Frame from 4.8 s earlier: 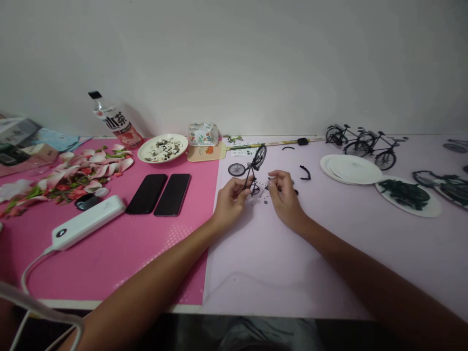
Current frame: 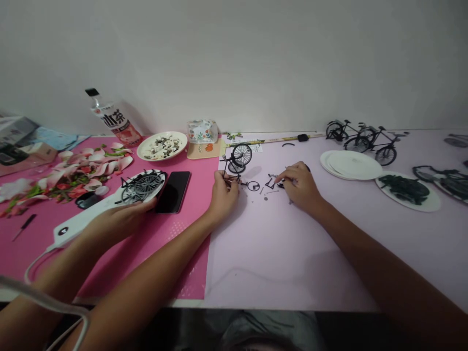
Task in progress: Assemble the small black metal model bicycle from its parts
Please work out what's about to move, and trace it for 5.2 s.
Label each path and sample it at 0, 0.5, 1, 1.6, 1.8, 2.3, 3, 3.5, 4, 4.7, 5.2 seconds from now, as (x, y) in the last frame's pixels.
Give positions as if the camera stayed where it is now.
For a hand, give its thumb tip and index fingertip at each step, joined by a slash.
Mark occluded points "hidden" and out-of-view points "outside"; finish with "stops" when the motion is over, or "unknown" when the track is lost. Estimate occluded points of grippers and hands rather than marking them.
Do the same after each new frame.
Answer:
right hand: (286, 182)/(274, 185) (280, 180)/(271, 181) (279, 179)/(271, 181) (278, 179)/(270, 181) (278, 179)/(270, 181) (273, 181)/(265, 183) (268, 188)/(262, 188) (259, 191)/(253, 186) (259, 191)/(254, 185) (276, 176)/(268, 180) (258, 192)/(260, 189)

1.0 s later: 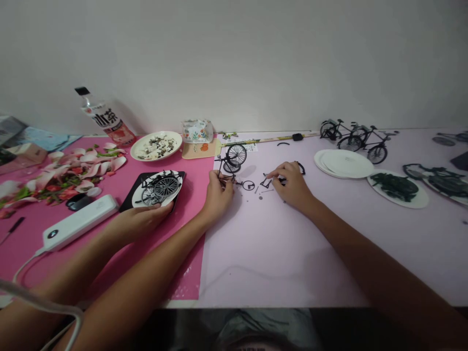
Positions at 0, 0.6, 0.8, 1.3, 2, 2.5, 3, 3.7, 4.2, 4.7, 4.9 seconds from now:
right hand: (274, 178)/(266, 180) (273, 179)/(265, 180) (273, 179)/(265, 180) (268, 180)/(260, 183) (263, 188)/(257, 188) (254, 191)/(248, 186) (254, 190)/(249, 185) (270, 176)/(263, 180) (253, 191)/(255, 189) (264, 182)/(260, 182) (274, 174)/(272, 169)

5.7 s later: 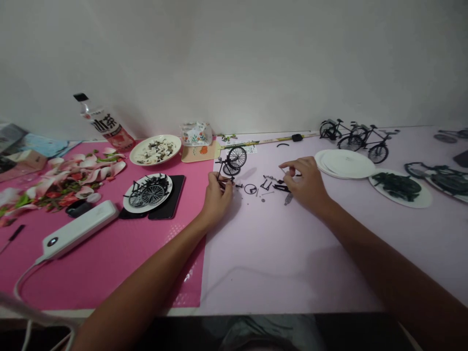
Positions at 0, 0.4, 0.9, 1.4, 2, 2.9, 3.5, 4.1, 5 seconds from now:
black model bicycle frame with one wheel: (230, 167) (231, 166) (236, 168) (253, 183) (246, 177) (235, 169) stops
left hand: (229, 182)/(222, 180) (230, 182)/(222, 180) (229, 176)/(228, 181) (243, 186)/(243, 184) (240, 176)/(234, 179) (242, 181)/(227, 182) (245, 182)/(228, 183) (245, 187)/(235, 183) (240, 187)/(234, 182)
right hand: (288, 174)/(279, 170) (281, 181)/(279, 182) (283, 174)/(278, 175) (281, 170)/(272, 169) (279, 174)/(274, 169) (294, 166)/(287, 166) (285, 177)/(283, 178) (284, 177)/(281, 177) (255, 196)/(252, 194)

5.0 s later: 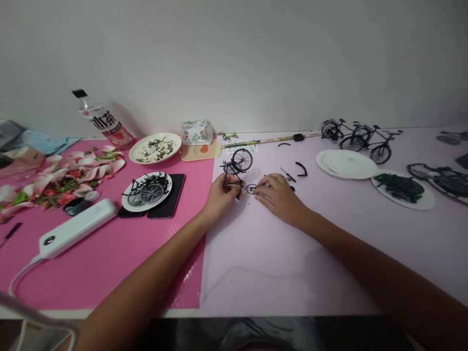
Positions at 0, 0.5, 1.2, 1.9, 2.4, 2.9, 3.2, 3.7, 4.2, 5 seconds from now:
black model bicycle frame with one wheel: (235, 170) (238, 170) (241, 171) (252, 178) (254, 179) (245, 175) (242, 172) (240, 171) (243, 173) (236, 173)
small black screwdriver: (289, 175) (289, 175) (289, 175) (289, 175) (289, 175) (289, 175) (289, 175) (289, 175) (285, 176) (275, 179)
small black chainring with crank: (252, 189) (255, 193) (266, 186) (263, 195) (262, 194) hidden hidden hidden hidden hidden
left hand: (241, 187)/(234, 182) (244, 187)/(235, 182) (247, 188)/(239, 184) (258, 196)/(249, 189) (260, 198)/(251, 190) (256, 193)/(247, 186) (253, 190)/(245, 181) (251, 190)/(247, 182) (254, 192)/(249, 184) (252, 188)/(243, 182)
right hand: (256, 196)/(253, 194) (257, 195)/(258, 199) (266, 183)/(266, 192) (264, 184)/(266, 187) (263, 186)/(269, 189) (276, 175)/(276, 176) (284, 172)/(280, 175) (292, 173)/(292, 178) (289, 178)/(290, 183) (271, 181)/(270, 181)

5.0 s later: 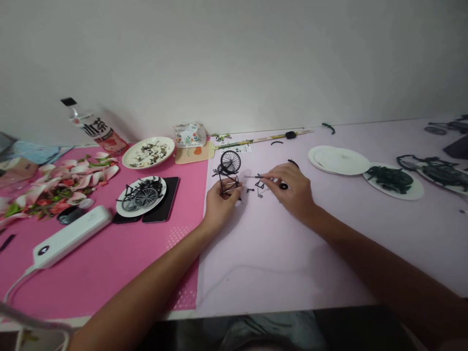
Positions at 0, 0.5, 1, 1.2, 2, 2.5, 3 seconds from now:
small black screwdriver: (263, 177) (253, 187) (252, 187) (251, 188) (257, 190) (269, 184) (265, 196)
right hand: (263, 180)/(261, 180) (256, 187)/(255, 190) (256, 189)/(252, 191) (257, 190)/(249, 192) (253, 190)/(256, 188) (259, 185)/(263, 190) (317, 172)/(309, 158)

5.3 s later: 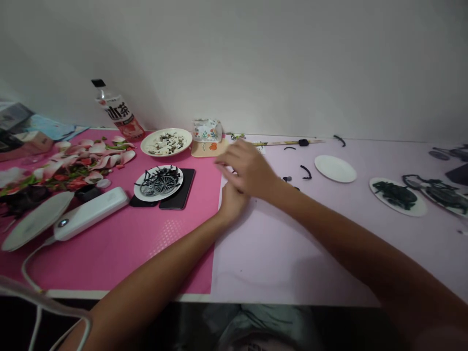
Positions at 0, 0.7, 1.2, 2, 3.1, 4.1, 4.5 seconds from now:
black model bicycle frame with one wheel: hidden (245, 170) (248, 173) (252, 173) (255, 174) (244, 185) (244, 185)
small black screwdriver: hidden (276, 189) (275, 187) (274, 189) (271, 191) (284, 197) (284, 197)
left hand: (256, 186)/(249, 180) (255, 186)/(250, 180) (259, 188)/(256, 179) (261, 190)/(258, 180) (261, 193)/(262, 184) (198, 178)/(192, 178) (176, 181)/(171, 180)
right hand: (217, 167)/(213, 169) (276, 189)/(276, 191) (273, 187)/(269, 186) (272, 190)/(266, 188) (272, 194)/(265, 192) (275, 194)/(274, 201) (276, 195)/(275, 201)

